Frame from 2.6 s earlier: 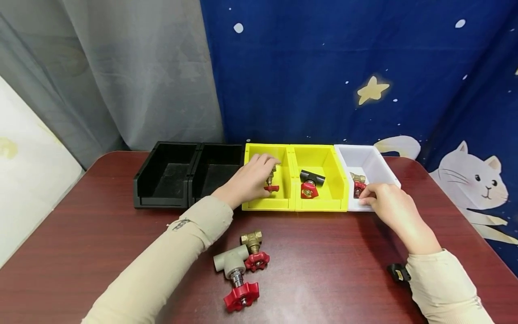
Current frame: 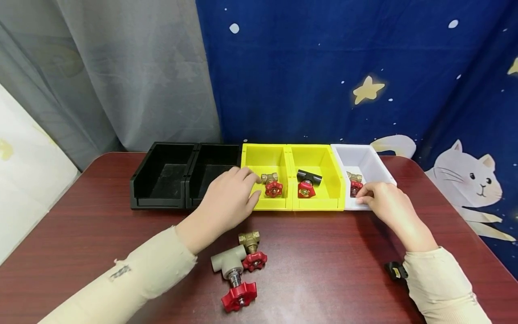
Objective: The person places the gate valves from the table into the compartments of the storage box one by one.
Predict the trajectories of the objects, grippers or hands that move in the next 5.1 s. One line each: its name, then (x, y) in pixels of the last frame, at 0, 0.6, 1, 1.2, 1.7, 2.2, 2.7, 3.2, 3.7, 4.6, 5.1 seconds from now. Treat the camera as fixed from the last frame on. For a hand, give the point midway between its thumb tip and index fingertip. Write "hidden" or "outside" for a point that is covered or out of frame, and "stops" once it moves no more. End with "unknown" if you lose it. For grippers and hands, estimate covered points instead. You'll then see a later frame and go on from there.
gray plastic gate valve with red handwheel: (234, 277) (234, 277) (234, 277) (234, 277) (234, 277) (235, 276) (236, 276) (235, 276) (234, 276) (228, 259) (219, 232)
left hand: (254, 187) (234, 232) (236, 252) (240, 260) (242, 273) (242, 276) (239, 277) (242, 276) (241, 272) (234, 253) (225, 226)

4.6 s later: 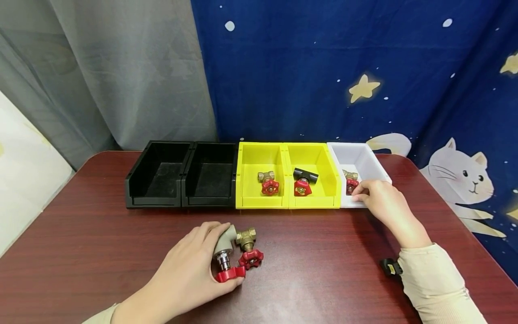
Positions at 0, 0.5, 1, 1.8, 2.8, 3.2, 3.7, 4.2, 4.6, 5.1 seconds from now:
gray plastic gate valve with red handwheel: (224, 257) (215, 231) (212, 206) (217, 181) (221, 178) (223, 176) (215, 175) stops
left hand: (231, 252) (221, 224) (218, 201) (220, 176) (222, 177) (224, 175) (225, 160) (236, 163) (249, 183) (255, 212)

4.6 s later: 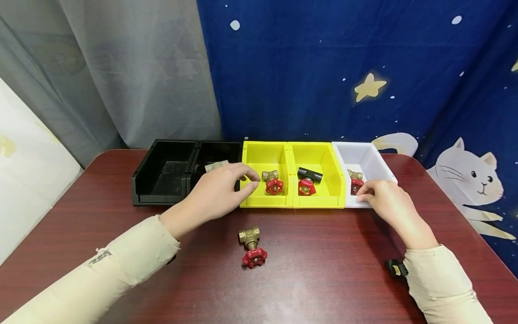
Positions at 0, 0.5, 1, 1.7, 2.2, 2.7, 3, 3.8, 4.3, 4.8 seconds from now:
brass gate valve with red handwheel: (252, 246) (252, 246) (252, 246) (256, 246) (256, 246) (254, 246) (249, 248) (213, 235) (190, 220) (170, 209)
left hand: (253, 183) (259, 211) (264, 231) (261, 247) (259, 248) (258, 247) (254, 248) (219, 232) (196, 217) (175, 205)

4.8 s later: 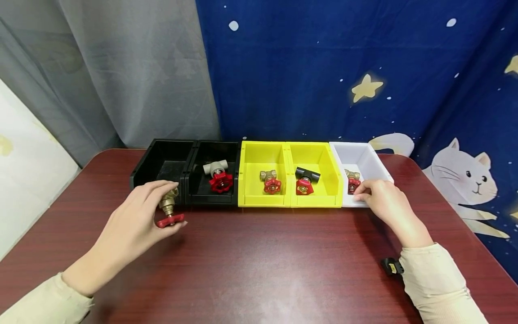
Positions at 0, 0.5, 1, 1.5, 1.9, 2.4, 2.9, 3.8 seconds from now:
brass gate valve with red handwheel: (168, 208) (150, 191) (146, 182) (154, 176) (158, 174) (166, 173) (172, 173) hidden
left hand: (174, 204) (155, 189) (151, 181) (159, 175) (163, 173) (170, 173) (175, 173) unknown

